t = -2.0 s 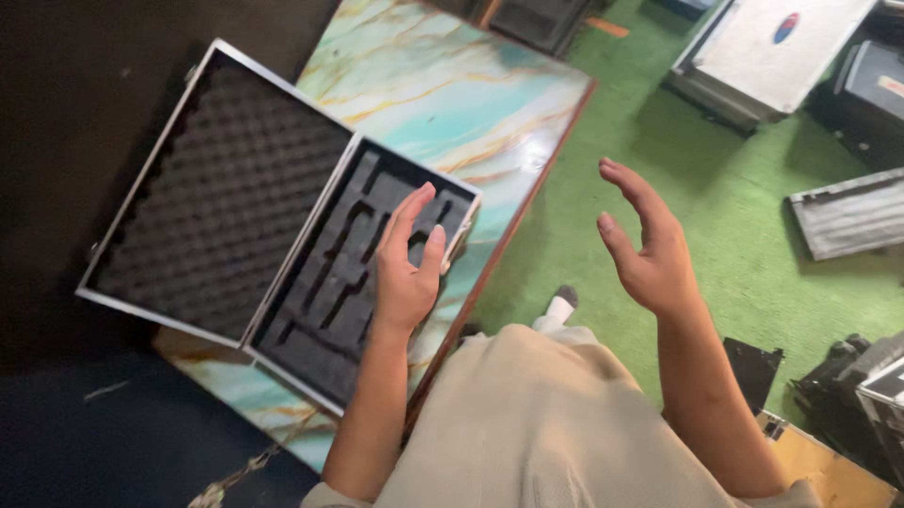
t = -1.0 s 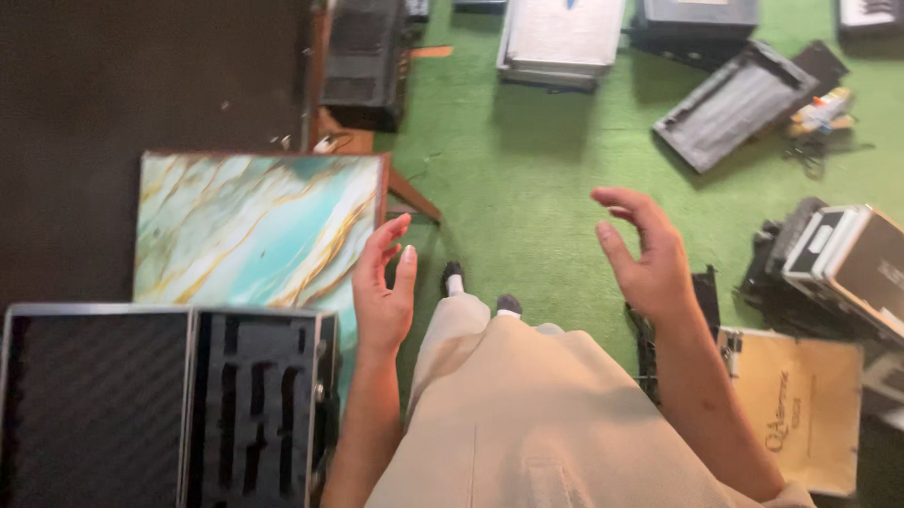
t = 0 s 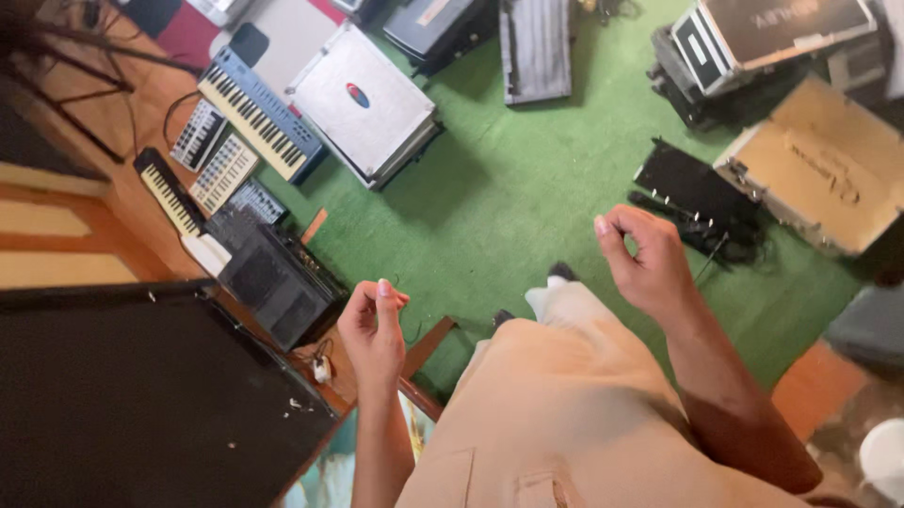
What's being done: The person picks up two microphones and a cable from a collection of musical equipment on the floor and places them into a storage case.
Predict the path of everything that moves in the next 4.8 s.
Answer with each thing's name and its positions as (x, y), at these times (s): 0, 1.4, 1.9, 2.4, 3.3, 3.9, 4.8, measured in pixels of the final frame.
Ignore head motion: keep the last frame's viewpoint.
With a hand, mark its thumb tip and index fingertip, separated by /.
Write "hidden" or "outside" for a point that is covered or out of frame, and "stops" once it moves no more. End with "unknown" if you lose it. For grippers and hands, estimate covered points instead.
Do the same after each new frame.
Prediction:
left hand: (385, 284)/(395, 301) outside outside outside outside outside outside
right hand: (601, 223)/(612, 238) outside outside outside outside outside outside

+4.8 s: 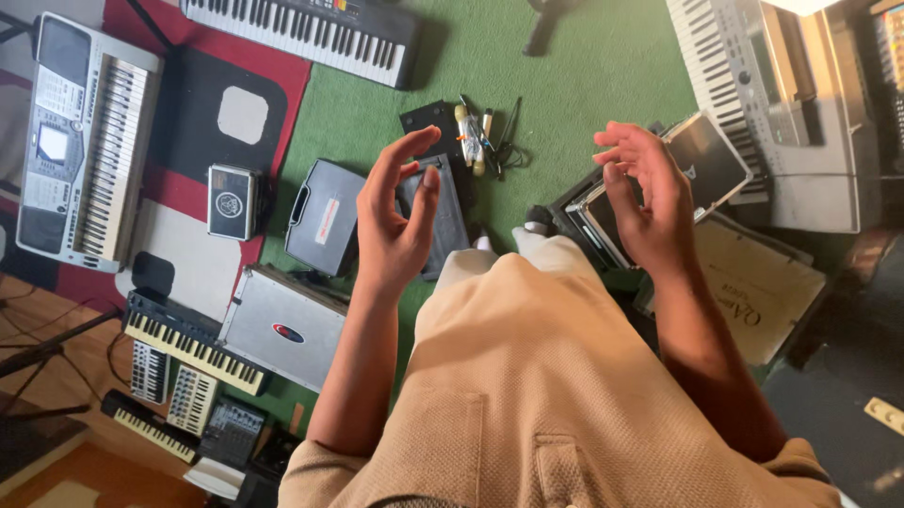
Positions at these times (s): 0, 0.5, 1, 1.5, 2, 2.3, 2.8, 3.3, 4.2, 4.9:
black cable in clear plastic bag: (470, 138) (470, 138) (470, 138) (470, 138) (470, 138) (471, 139) (473, 148) (477, 144) (509, 125) (526, 167)
left hand: (432, 170)/(429, 132) (438, 145)/(426, 104) (444, 132)/(429, 106) (459, 142)/(452, 135) (470, 147)/(467, 144) (474, 147)/(467, 140) (473, 152)/(473, 155) (476, 145)/(479, 146) (514, 160)/(514, 146) (522, 219)/(530, 200)
right hand: (606, 163)/(611, 126) (627, 117)/(629, 75) (630, 94)/(626, 63) (550, 129)/(548, 119) (503, 155)/(502, 151) (486, 160)/(487, 156) (476, 154)/(476, 150) (484, 152)/(484, 148) (529, 142)/(524, 136) (553, 201)/(535, 180)

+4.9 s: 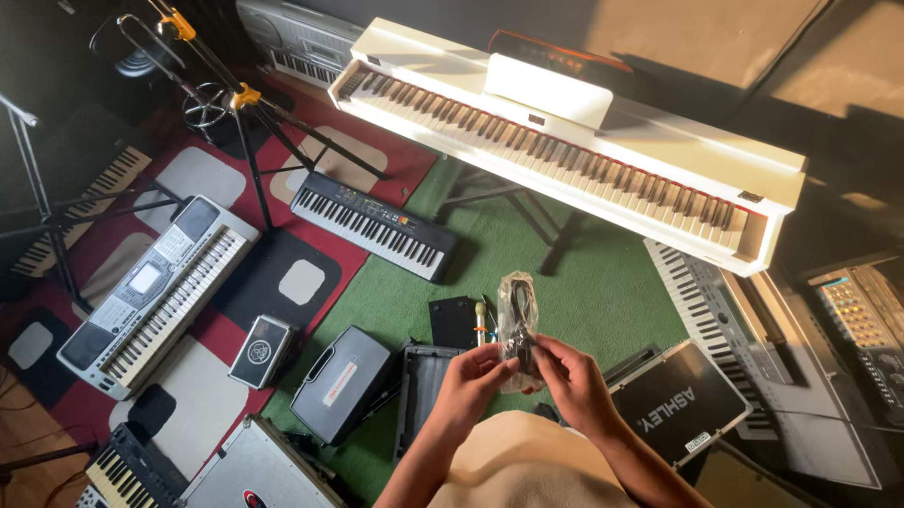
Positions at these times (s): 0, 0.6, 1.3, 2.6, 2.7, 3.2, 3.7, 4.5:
black cable in clear plastic bag: (518, 327) (487, 332) (464, 354) outside outside outside outside outside
left hand: (511, 363)/(519, 352) (484, 370)/(494, 353) (470, 386)/(476, 373) outside outside outside outside outside
right hand: (537, 356)/(525, 340) (508, 363)/(501, 351) (492, 378)/(485, 369) outside outside outside outside outside

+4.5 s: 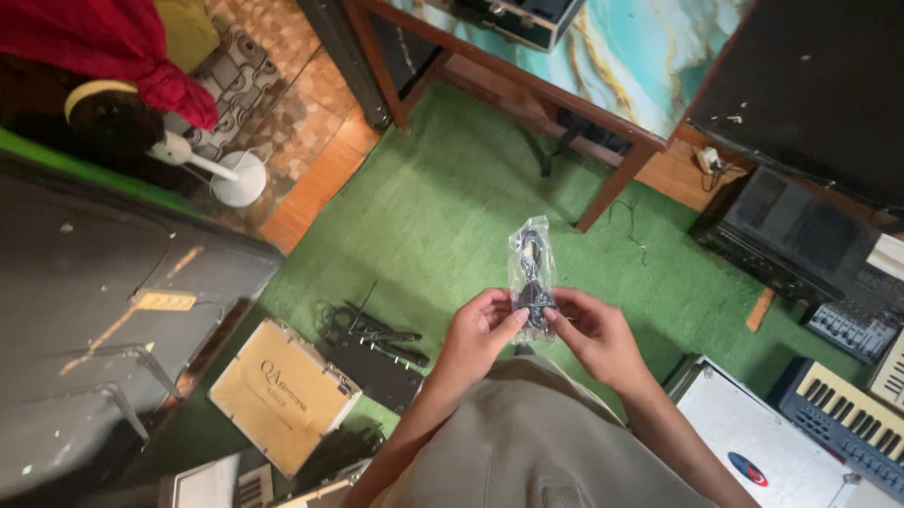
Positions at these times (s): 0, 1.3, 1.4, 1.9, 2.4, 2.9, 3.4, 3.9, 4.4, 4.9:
black cable in clear plastic bag: (533, 278) (387, 114) (385, 106) (413, 26) outside outside outside outside outside outside
left hand: (522, 314)/(521, 298) (376, 143)/(380, 134) (376, 136)/(380, 128) (407, 54)/(409, 49) outside outside outside outside outside outside
right hand: (550, 317)/(543, 295) (401, 150)/(405, 138) (399, 142)/(401, 130) (426, 58)/(428, 49) (441, 5)/outside outside outside outside outside outside

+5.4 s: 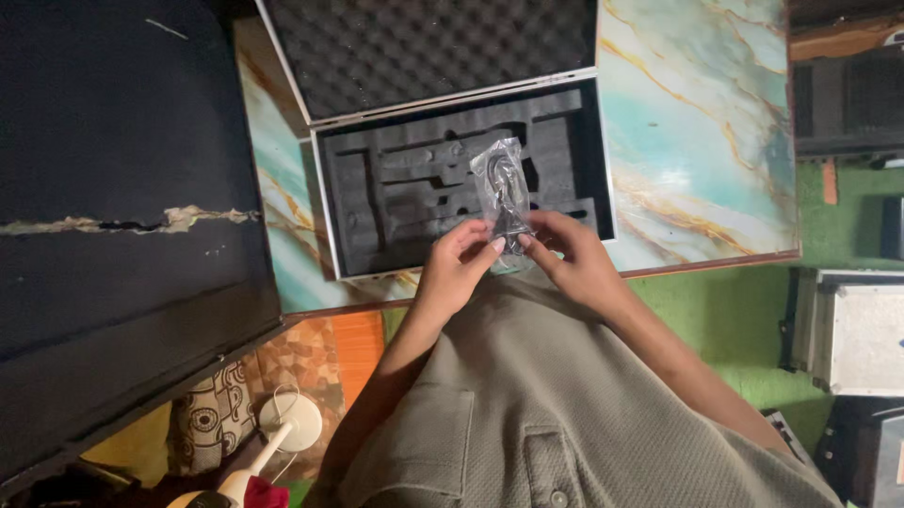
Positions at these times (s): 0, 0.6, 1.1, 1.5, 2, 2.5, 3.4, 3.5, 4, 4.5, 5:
black cable in clear plastic bag: (504, 202) (588, 198) (566, 155) (558, 151) stops
left hand: (500, 245)/(497, 230) (576, 236)/(572, 226) (561, 180)/(555, 173) (543, 176)/(545, 142) (553, 178)/(550, 133) (541, 177)/(548, 145) (527, 231)/(516, 189) (505, 243)/(490, 202) (489, 237)/(470, 196) (435, 228)/(412, 187) (429, 229)/(410, 176)
right hand: (524, 243)/(522, 222) (607, 236)/(607, 219) (586, 185)/(589, 155) (563, 197)/(569, 187) (562, 201)/(565, 202) (564, 202)/(560, 166) (554, 212)/(562, 180) (553, 213)/(560, 181) (548, 217)/(550, 169) (523, 222)/(531, 175) (506, 224)/(525, 174)

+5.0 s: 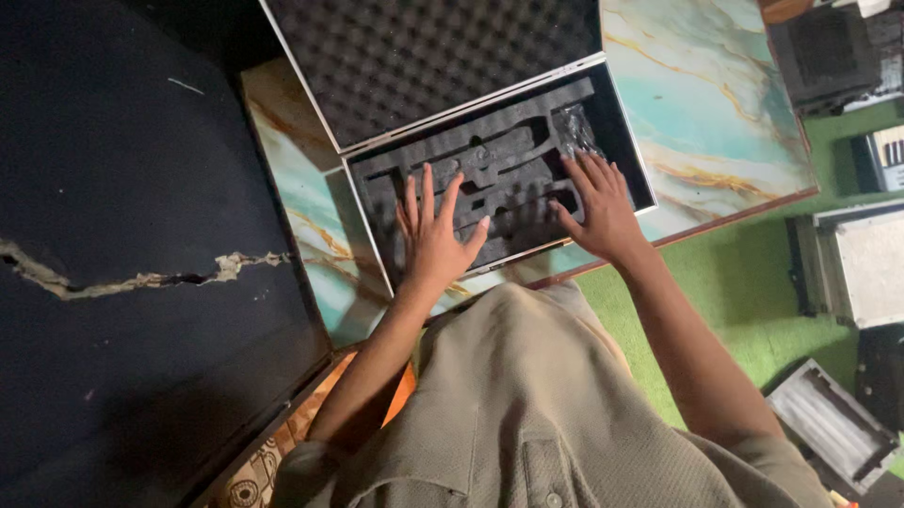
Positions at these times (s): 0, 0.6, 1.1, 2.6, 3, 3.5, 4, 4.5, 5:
left hand: (485, 224)/(459, 175) (500, 180)/(491, 142) (636, 175)/(645, 138) outside outside outside outside outside outside
right hand: (556, 206)/(567, 154) (650, 208)/(679, 173) (806, 257)/(847, 227) outside outside outside outside outside outside

